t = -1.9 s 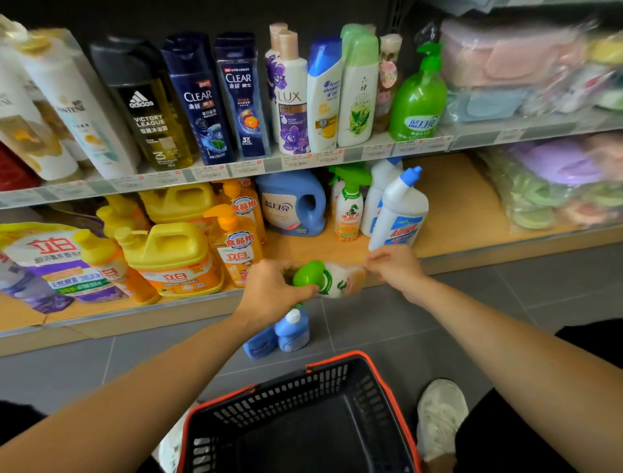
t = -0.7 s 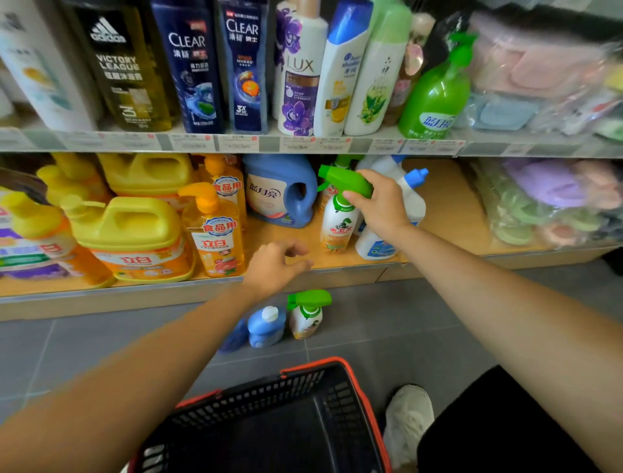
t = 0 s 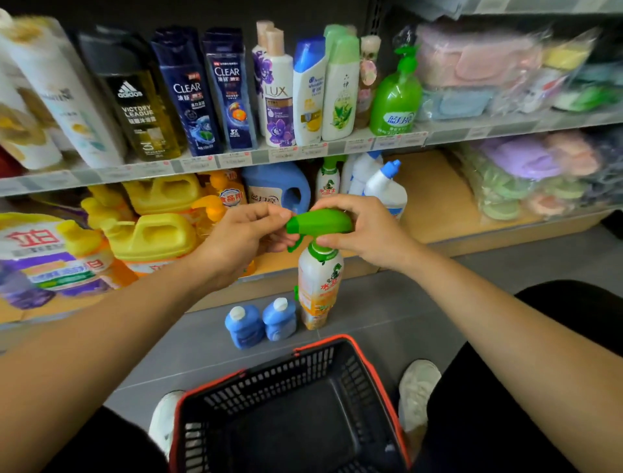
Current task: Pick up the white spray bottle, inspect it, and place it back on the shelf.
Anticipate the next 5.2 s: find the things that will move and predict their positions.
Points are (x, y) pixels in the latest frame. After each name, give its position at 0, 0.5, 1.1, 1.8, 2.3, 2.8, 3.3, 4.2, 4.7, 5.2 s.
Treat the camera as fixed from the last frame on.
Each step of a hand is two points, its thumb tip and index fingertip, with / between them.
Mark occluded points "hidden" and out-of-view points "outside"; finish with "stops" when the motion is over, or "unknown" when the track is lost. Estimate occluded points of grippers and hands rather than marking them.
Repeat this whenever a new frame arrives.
white spray bottle with green trigger: (319, 268) (325, 268) (319, 278) (311, 257) (311, 250) (322, 259) (317, 255) (301, 214) (311, 224) (319, 249)
left hand: (286, 214)/(294, 221) (293, 244)/(294, 234) (294, 236)/(296, 216) (318, 297)/(307, 244) (324, 279)/(308, 237) (326, 275)/(329, 258) (329, 283)/(320, 250) (283, 234)/(293, 210) (280, 216)/(303, 228) (299, 243)/(312, 211)
right hand: (319, 240)/(313, 212) (320, 250)/(313, 224) (321, 238)/(311, 211) (338, 197)/(333, 180) (321, 209)/(319, 205) (333, 191)/(311, 200) (327, 197)/(314, 202) (335, 251)/(313, 205) (321, 261)/(320, 191) (317, 255)/(320, 195)

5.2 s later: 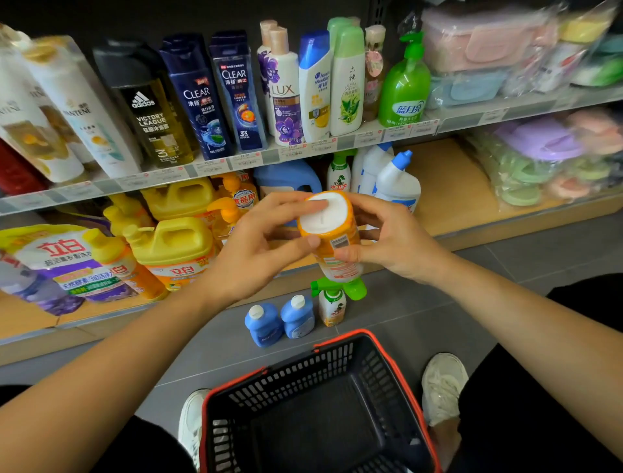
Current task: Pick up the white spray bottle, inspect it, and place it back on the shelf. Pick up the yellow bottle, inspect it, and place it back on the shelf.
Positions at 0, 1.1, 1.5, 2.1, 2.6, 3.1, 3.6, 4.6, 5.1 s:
white spray bottle with green trigger: (332, 305) (332, 305) (332, 305) (332, 305) (332, 305) (332, 305) (327, 293) stops
white spray bottle with green trigger: (334, 244) (334, 251) (347, 235) (318, 248) (285, 316) (282, 339) stops
yellow dish soap pump bottle: (226, 218) (226, 218) (226, 218) (226, 218) (226, 218) (226, 218) (251, 239) (272, 217) (293, 236)
left hand: (314, 238)/(324, 206) (309, 250)/(295, 228) (329, 336)/(314, 288) (282, 261)/(278, 248) (288, 296)/(284, 284) (282, 336)/(278, 319) (250, 229)/(246, 209) (261, 205)/(263, 198) (285, 234)/(280, 225)
right hand: (332, 250)/(332, 190) (330, 238)/(333, 187) (356, 204)/(369, 178) (354, 239)/(361, 245) (339, 310)/(327, 279) (348, 337)/(335, 308) (331, 311)/(327, 290) (275, 260)/(281, 201) (300, 276)/(298, 212)

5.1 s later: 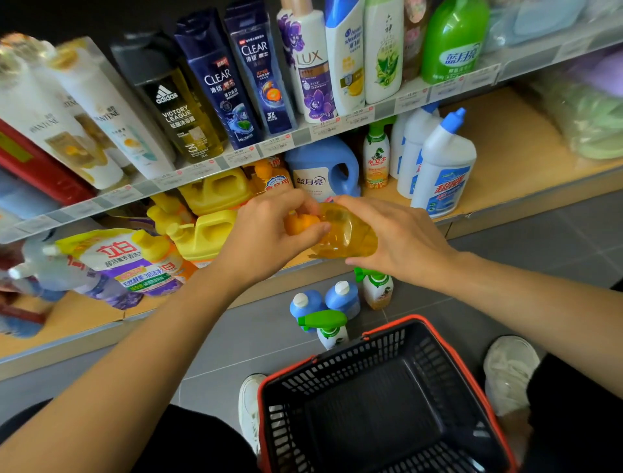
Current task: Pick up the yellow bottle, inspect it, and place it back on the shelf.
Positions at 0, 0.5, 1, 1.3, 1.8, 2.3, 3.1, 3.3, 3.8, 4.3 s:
yellow dish soap pump bottle: (341, 232) (354, 240) (313, 260) (287, 256) (276, 277) hidden (308, 257) (311, 264) (345, 249) (398, 189)
left hand: (325, 222)/(319, 212) (315, 221)/(317, 175) (312, 188)/(335, 168) (318, 193)/(329, 185) (313, 191)/(326, 176) (307, 183)/(313, 165) (289, 187)/(292, 166) (301, 188)/(310, 168) (294, 203)/(295, 184) (363, 278)/(359, 258)
right hand: (345, 265)/(337, 196) (346, 268)/(338, 202) (363, 234)/(327, 219) (341, 246)/(327, 211) (345, 245)/(321, 221) (350, 245)/(325, 225) (353, 238)/(337, 209) (349, 249)/(332, 215) (348, 232)/(344, 197) (376, 162)/(376, 150)

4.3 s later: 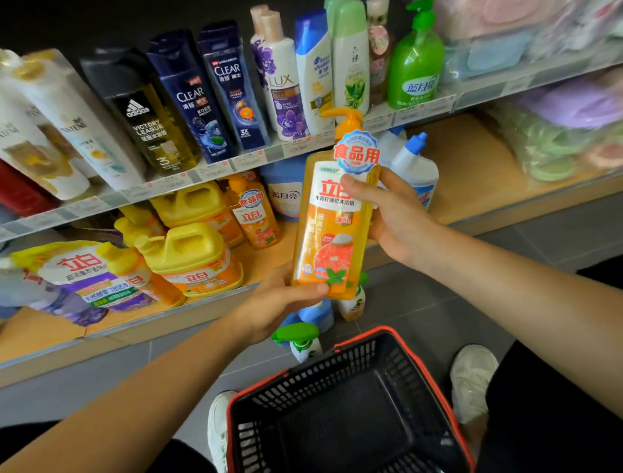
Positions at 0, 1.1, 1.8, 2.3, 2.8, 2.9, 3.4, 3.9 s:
yellow dish soap pump bottle: (336, 215) (333, 238) (336, 240) (334, 242) (329, 255) (323, 257) (288, 261) (239, 283)
left hand: (330, 292)/(328, 272) (322, 238)/(324, 198) (278, 213)/(279, 208) (281, 220)/(272, 208) (304, 255)/(302, 219) (303, 257)/(291, 207) (237, 232)/(244, 233) (199, 310)/(202, 302)
right hand: (342, 181)/(342, 169) (319, 260)/(322, 197) (323, 258)/(328, 200) (324, 263)/(326, 203) (320, 269)/(316, 221) (316, 271)/(312, 226) (316, 285)/(313, 248) (270, 268)/(290, 272)

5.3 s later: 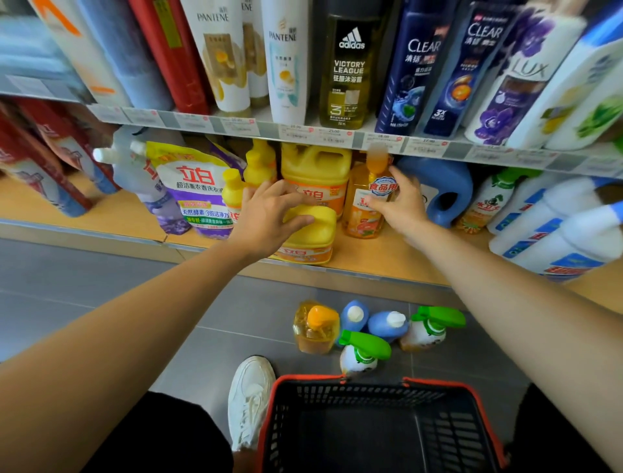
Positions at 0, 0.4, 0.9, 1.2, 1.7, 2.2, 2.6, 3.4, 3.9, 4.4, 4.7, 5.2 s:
yellow dish soap pump bottle: (367, 198) (369, 200) (369, 208) (369, 219) (456, 271) (592, 359) (590, 379) (581, 379) (588, 354) (583, 354) (555, 343) (580, 325)
left hand: (311, 213)/(313, 196) (308, 203)/(314, 178) (308, 213)/(311, 179) (325, 207)/(320, 171) (455, 236)/(451, 214) (510, 282)/(503, 277) (508, 305)/(514, 278) (511, 263)/(514, 231) (474, 234)/(478, 210) (474, 236)/(478, 212) (464, 229)/(461, 214) (444, 284)/(455, 276)
right hand: (366, 199)/(389, 166) (377, 207)/(380, 206) (355, 206)/(387, 186) (354, 225)/(372, 193) (423, 277)/(435, 210) (499, 353)/(522, 260) (493, 364)/(503, 274) (499, 345)/(489, 279) (493, 333)/(512, 268) (494, 333)/(508, 267) (495, 333)/(504, 266) (522, 308)/(530, 254)

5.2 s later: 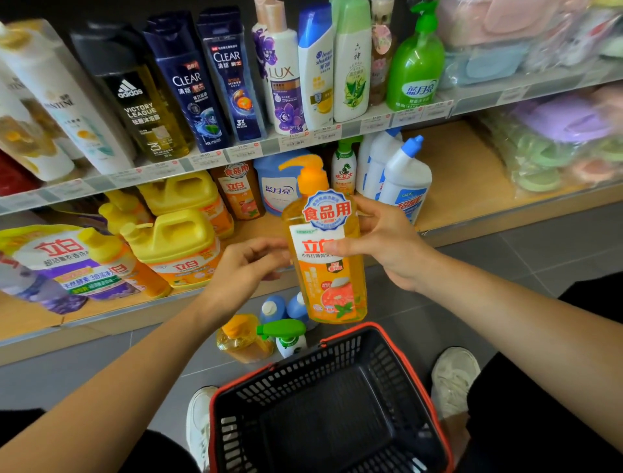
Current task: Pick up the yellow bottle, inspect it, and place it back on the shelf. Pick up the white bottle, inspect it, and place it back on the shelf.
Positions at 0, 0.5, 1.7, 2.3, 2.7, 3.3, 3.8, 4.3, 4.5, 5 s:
yellow dish soap pump bottle: (325, 249) (332, 216) (332, 242) (319, 252) (326, 244) (347, 214) (365, 241) (382, 267) (392, 281) (400, 300)
left hand: (286, 255)/(293, 245) (317, 279)/(305, 251) (306, 249)/(302, 217) (284, 232)/(286, 214) (285, 231)/(282, 198) (329, 273)/(328, 267) (349, 279)/(329, 259) (376, 277)/(362, 249) (390, 289)/(377, 262) (404, 304)/(407, 282)
right hand: (328, 250)/(327, 209) (352, 201)/(346, 193) (327, 270)/(334, 220) (323, 277)/(324, 225) (323, 253)/(328, 217) (348, 214)/(356, 189) (407, 209)/(405, 190) (409, 175)/(427, 139) (403, 162)/(412, 137) (409, 153)/(409, 141)

